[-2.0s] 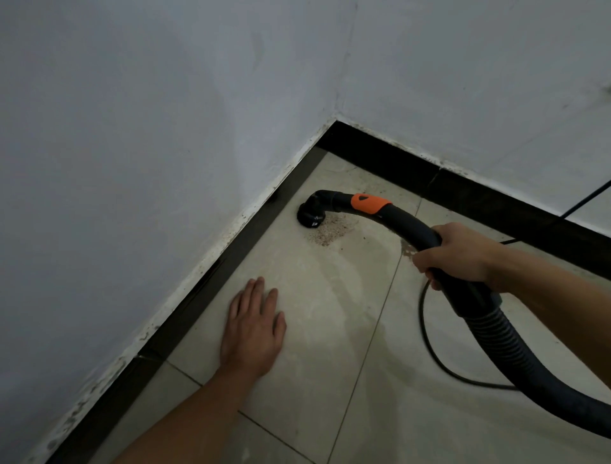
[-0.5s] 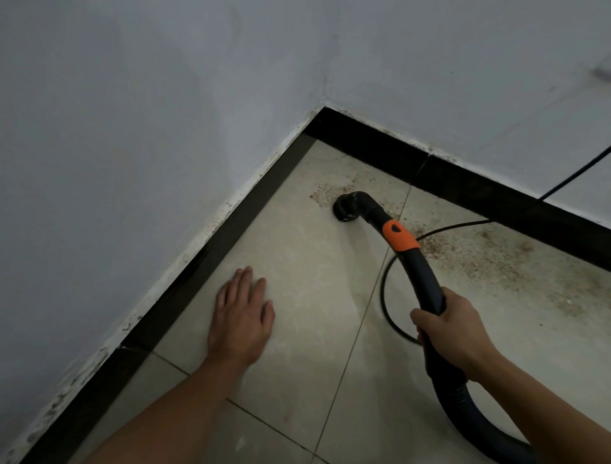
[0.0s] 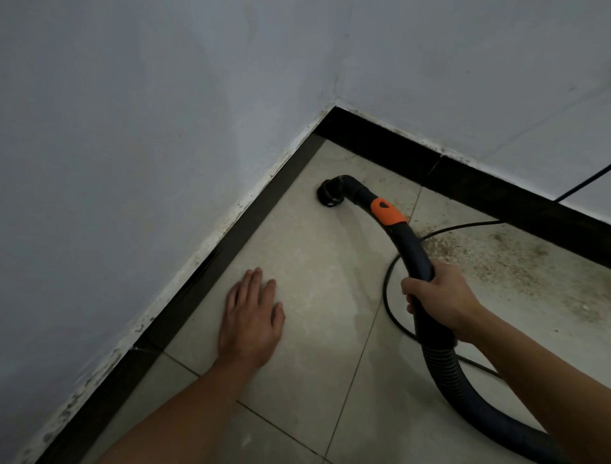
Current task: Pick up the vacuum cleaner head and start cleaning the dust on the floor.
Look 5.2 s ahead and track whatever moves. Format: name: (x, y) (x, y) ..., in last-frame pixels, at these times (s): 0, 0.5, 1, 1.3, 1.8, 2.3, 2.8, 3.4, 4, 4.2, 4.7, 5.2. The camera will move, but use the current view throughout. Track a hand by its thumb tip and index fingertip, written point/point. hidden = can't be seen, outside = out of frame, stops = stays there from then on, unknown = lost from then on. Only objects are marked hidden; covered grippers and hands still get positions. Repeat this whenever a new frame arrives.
black vacuum hose handle with orange slider and round nozzle: (405, 239) (414, 266) (457, 299) (454, 238) (397, 185) (461, 237) (427, 228) (428, 215) (461, 273) (476, 243) (448, 221) (533, 286)
left hand: (276, 305)/(267, 288) (276, 304)/(267, 289) (278, 303)/(267, 290) (301, 257)/(293, 237) (303, 245)/(294, 230) (303, 242)/(294, 229) (303, 241)/(294, 228) (303, 241)/(294, 229) (310, 248)/(300, 230) (314, 246)/(301, 230) stops
right hand: (404, 286)/(410, 279) (424, 322)/(427, 311) (451, 359)/(462, 352) (438, 282)/(447, 277) (388, 223)/(397, 217) (462, 285)/(467, 276) (425, 276)/(432, 265) (428, 261)/(435, 250) (454, 322)/(475, 317) (460, 286)/(475, 284) (435, 264)/(446, 257) (531, 351)/(538, 346)

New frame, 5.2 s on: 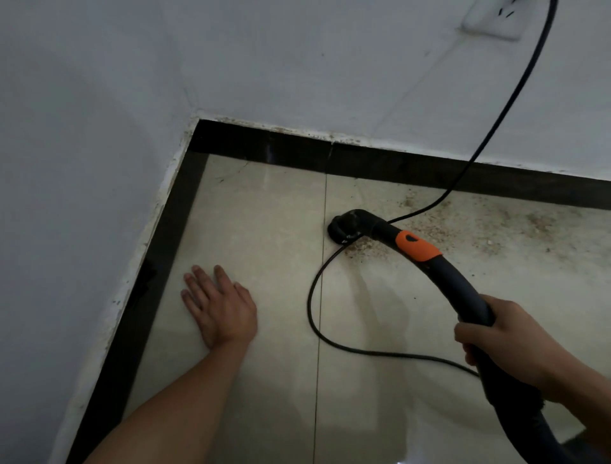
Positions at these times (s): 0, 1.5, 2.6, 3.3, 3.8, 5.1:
black vacuum hose handle with orange slider and round nozzle: (443, 272) (390, 302) (415, 402) outside (568, 378) (440, 303)
left hand: (236, 290)/(216, 275) (222, 394)/(217, 372) (208, 415)/(202, 388) (204, 424)/(199, 392) (328, 358)/(329, 337) (310, 328)/(301, 302)
right hand: (455, 338)/(460, 330) (400, 359)/(407, 346) outside/(449, 463) outside (558, 455)/(562, 447) (433, 361)/(438, 353)

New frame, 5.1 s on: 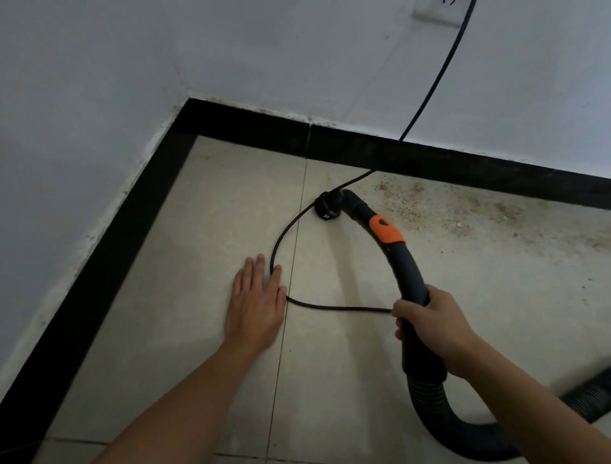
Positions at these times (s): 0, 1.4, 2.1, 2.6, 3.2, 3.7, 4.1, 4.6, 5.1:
black vacuum hose handle with orange slider and round nozzle: (399, 256) (449, 331) (451, 250) (404, 214) (431, 217) (444, 243) (513, 344) (491, 294) (463, 244)
left hand: (280, 288)/(273, 266) (280, 286)/(270, 272) (331, 256)/(324, 238) (332, 255)/(319, 240) (330, 254)/(317, 242) (331, 254)/(318, 241) (334, 253)/(318, 240) (343, 231)/(331, 215) (344, 231)/(331, 219)
right hand: (392, 310)/(397, 305) (451, 405)/(458, 396) (433, 297)/(439, 296) (392, 254)/(399, 251) (430, 259)/(439, 253) (445, 291)/(454, 283) (510, 408)/(525, 401) (480, 348)/(490, 348) (457, 290)/(466, 288)

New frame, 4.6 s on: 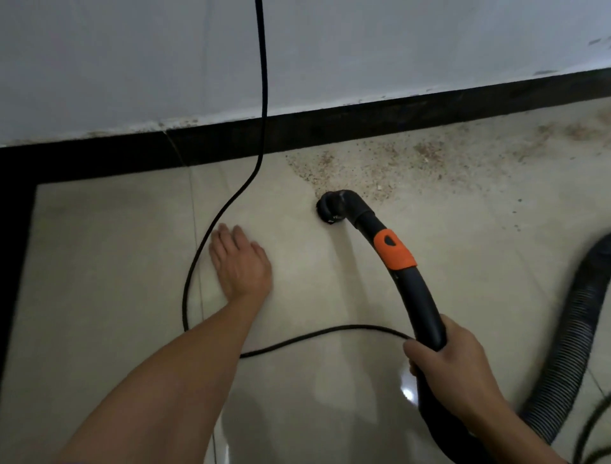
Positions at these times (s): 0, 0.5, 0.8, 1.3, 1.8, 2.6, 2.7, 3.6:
black vacuum hose handle with orange slider and round nozzle: (410, 283) (373, 229) (371, 203) (353, 210) (472, 349) (400, 202) (391, 201) (341, 216)
right hand: (408, 351)/(417, 349) (376, 288)/(383, 286) (367, 257)/(373, 253) (356, 262)/(366, 255) (474, 428)/(484, 406) (382, 253)/(388, 252) (373, 251)/(378, 251) (339, 268)/(352, 265)

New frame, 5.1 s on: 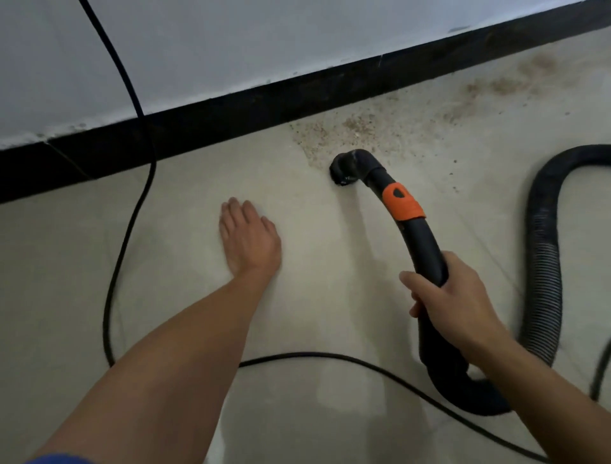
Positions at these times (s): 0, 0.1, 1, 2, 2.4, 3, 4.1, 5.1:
black vacuum hose handle with orange slider and round nozzle: (417, 234) (410, 204) (369, 163) (337, 163) (371, 191) (587, 267) (468, 196) (418, 156)
left hand: (261, 220)/(242, 203) (261, 221)/(244, 205) (260, 218)/(244, 208) (261, 222)/(245, 202) (258, 225)/(243, 213) (321, 211)/(309, 192) stops
right hand: (402, 273)/(415, 267) (393, 240)/(403, 239) (365, 200)/(372, 190) (335, 205)/(346, 197) (376, 233)/(388, 224) (563, 315)/(574, 318) (456, 242)/(464, 239) (407, 194)/(412, 192)

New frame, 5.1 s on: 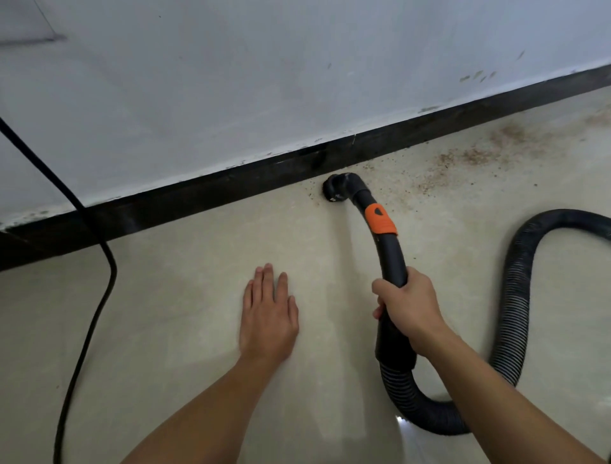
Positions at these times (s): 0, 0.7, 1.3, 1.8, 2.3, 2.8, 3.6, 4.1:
black vacuum hose handle with orange slider and round nozzle: (389, 247) (357, 240) (433, 353) (478, 319) (425, 230) (421, 228) (442, 229) (414, 214)
left hand: (289, 296)/(279, 272) (290, 294)/(280, 270) (288, 297)/(278, 276) (293, 300)/(280, 281) (318, 268)/(307, 245) stops
right hand: (377, 286)/(383, 282) (355, 282)/(362, 277) (433, 415)/(447, 410) (460, 367)/(470, 363) (405, 261)/(411, 261) (417, 267)/(426, 262) (427, 264)/(434, 261) (404, 251)/(411, 248)

